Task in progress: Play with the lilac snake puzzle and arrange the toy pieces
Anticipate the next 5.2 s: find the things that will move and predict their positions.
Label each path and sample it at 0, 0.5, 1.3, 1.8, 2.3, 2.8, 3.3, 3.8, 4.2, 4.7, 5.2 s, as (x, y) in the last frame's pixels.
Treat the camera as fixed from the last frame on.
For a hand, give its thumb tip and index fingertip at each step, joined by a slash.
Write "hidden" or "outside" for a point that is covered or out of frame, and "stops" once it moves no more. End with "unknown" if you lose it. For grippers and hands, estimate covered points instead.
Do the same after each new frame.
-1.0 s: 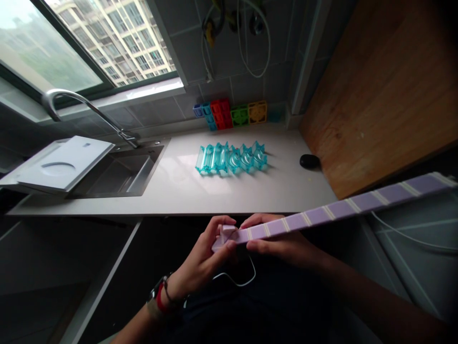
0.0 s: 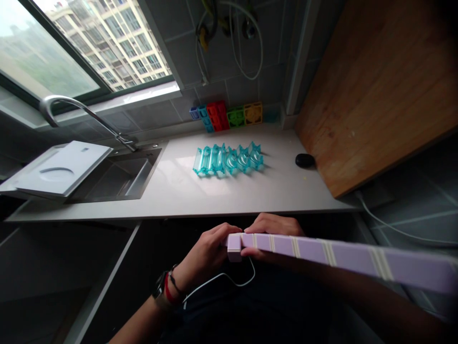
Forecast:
lilac snake puzzle: (315, 250) (308, 252) (291, 278) (271, 281) (312, 256) (299, 274) (274, 276) (308, 245) (284, 283) (179, 255) (77, 302)
left hand: (239, 248)/(243, 239) (227, 244)/(236, 229) (234, 231)/(235, 212) (229, 217)/(234, 214) (229, 213)/(232, 234) (225, 216)/(237, 231) (227, 225)/(233, 215) (221, 246)/(227, 233) (193, 261)/(213, 246) (139, 230)/(148, 207) (130, 272)/(112, 252)
right hand: (244, 257)/(244, 240) (243, 257)/(238, 237) (244, 253)/(234, 240) (244, 248)/(231, 244) (245, 248)/(238, 242) (249, 259)/(238, 258) (240, 252)/(230, 237) (246, 248)/(242, 235) (246, 299)/(236, 268) (195, 223)/(190, 217) (128, 265)/(136, 252)

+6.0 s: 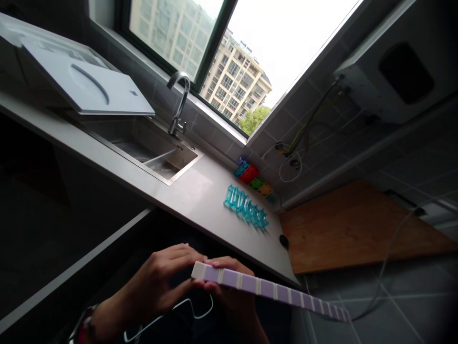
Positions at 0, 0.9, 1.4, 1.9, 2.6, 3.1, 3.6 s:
lilac snake puzzle: (268, 289) (255, 246) (213, 200) (206, 184) (209, 179) stops
left hand: (201, 286)/(212, 271) (221, 276)/(222, 244) (217, 205)/(208, 197) (211, 185)/(206, 181) (215, 181)/(208, 177) (226, 207)/(216, 215) (226, 209)/(218, 216)
right hand: (203, 291)/(212, 269) (209, 321)/(211, 301) (227, 268)/(220, 260) unknown

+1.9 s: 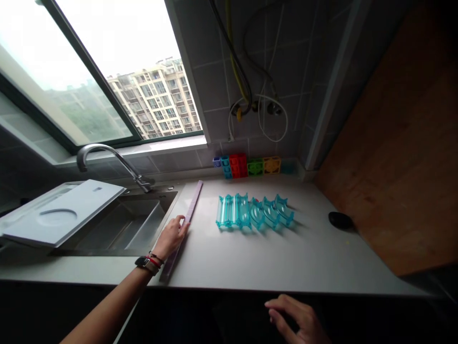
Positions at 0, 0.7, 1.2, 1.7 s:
lilac snake puzzle: (185, 225) (187, 215) (183, 219) (183, 219)
left hand: (189, 224)/(186, 219) (193, 214)/(187, 212) (211, 243)/(207, 260) (213, 246)/(211, 259)

